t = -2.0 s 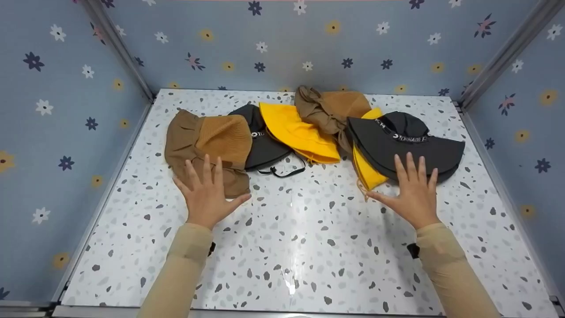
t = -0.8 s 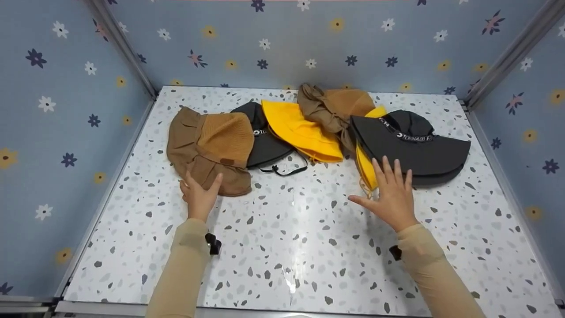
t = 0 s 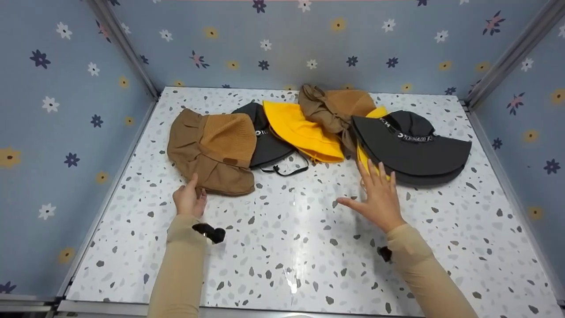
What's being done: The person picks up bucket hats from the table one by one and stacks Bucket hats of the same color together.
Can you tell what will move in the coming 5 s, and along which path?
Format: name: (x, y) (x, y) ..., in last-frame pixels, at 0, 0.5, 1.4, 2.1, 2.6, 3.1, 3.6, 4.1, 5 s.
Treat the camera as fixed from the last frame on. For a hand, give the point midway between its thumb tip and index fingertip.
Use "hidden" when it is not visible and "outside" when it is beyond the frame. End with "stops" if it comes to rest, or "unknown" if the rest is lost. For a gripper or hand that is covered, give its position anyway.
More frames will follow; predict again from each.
brown bucket hat with ruffled brim: (214, 149) (217, 151) (225, 157) (244, 155) (253, 154) (262, 154) (270, 156) (273, 156) (275, 162)
left hand: (187, 172) (197, 171) (215, 168) (235, 165) (245, 168) (256, 170) (261, 170) (261, 172) (252, 166)
right hand: (341, 176) (336, 176) (330, 179) (313, 177) (308, 168) (305, 163) (302, 162) (299, 165) (304, 168)

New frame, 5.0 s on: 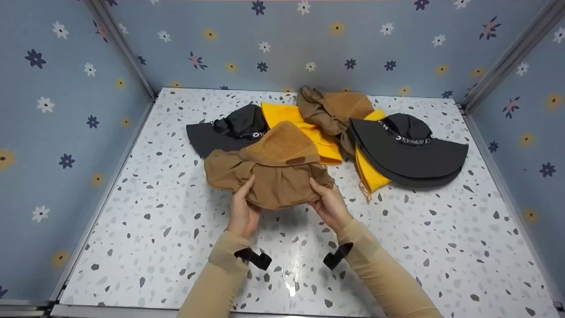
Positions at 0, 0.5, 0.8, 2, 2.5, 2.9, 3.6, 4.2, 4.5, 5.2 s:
brown bucket hat with ruffled brim: (274, 164) (272, 166) (270, 168) (261, 173) (254, 181) (244, 184) (235, 189) (234, 196) stops
left hand: (251, 168) (243, 167) (233, 165) (199, 160) (187, 163) (172, 167) (161, 177) (163, 189) stops
right hand: (302, 171) (303, 172) (305, 173) (306, 175) (301, 176) (296, 183) (292, 189) (292, 196) stops

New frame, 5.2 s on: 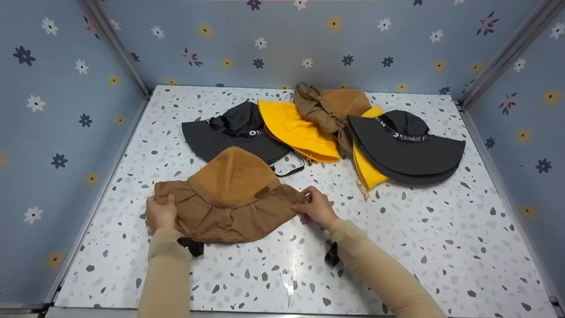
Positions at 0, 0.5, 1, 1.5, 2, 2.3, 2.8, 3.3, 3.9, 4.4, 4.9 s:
black bucket hat with lettered band: (405, 147) (405, 147) (405, 147) (405, 147) (405, 147) (407, 146) (407, 144) (405, 145) (389, 143) (366, 140) (354, 141)
left hand: (158, 192) (154, 194) (162, 193) (180, 175) (211, 159) (227, 154) (251, 155) (267, 156) (283, 156) (296, 153) (308, 143)
right hand: (290, 197) (291, 196) (304, 183) (351, 158) (376, 161) (381, 159) (386, 159) (386, 156) (366, 154) (351, 154) (340, 157)

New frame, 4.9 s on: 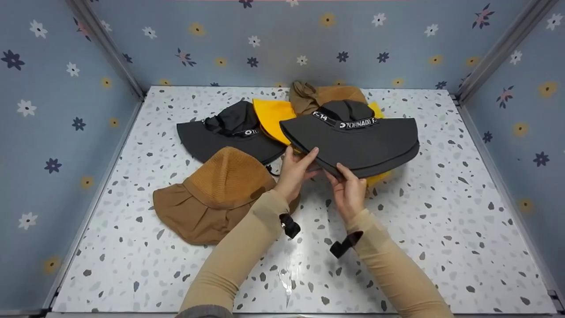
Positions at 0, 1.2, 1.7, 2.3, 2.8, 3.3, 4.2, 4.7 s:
black bucket hat with lettered band: (349, 139) (333, 142) (333, 144) (341, 149) (349, 160) (355, 172) (367, 197) (365, 202)
left hand: (303, 142) (282, 143) (277, 144) (280, 145) (273, 147) (277, 147) (297, 169) (294, 172)
right hand: (336, 155) (359, 148) (369, 148) (387, 146) (399, 149) (419, 153) (427, 174) (423, 183)

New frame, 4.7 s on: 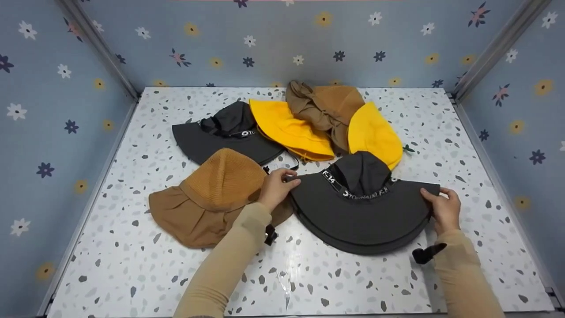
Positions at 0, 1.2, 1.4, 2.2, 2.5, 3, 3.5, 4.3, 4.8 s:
left hand: (292, 173) (286, 180) (286, 180) (290, 169) (296, 165) (296, 164) (297, 163) (292, 150) (293, 147)
right hand: (421, 183) (417, 187) (416, 187) (379, 145) (353, 137) (337, 142) (335, 137) (334, 138) (336, 131)

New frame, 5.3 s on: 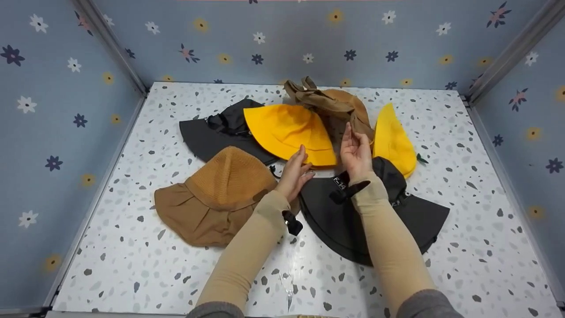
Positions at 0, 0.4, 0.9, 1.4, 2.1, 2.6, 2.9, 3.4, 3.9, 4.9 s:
brown bucket hat with bow: (335, 107) (329, 106) (317, 109) (305, 120) (288, 109) (283, 106) (286, 112) (293, 117) (302, 119) (313, 127)
left hand: (296, 144) (295, 140) (295, 123) (287, 120) (279, 122) (269, 121) (269, 127) (270, 132) (266, 130) (244, 127)
right hand: (347, 125) (344, 126) (343, 134) (337, 143) (330, 139) (337, 132) (337, 129) (343, 130) (351, 131) (361, 135)

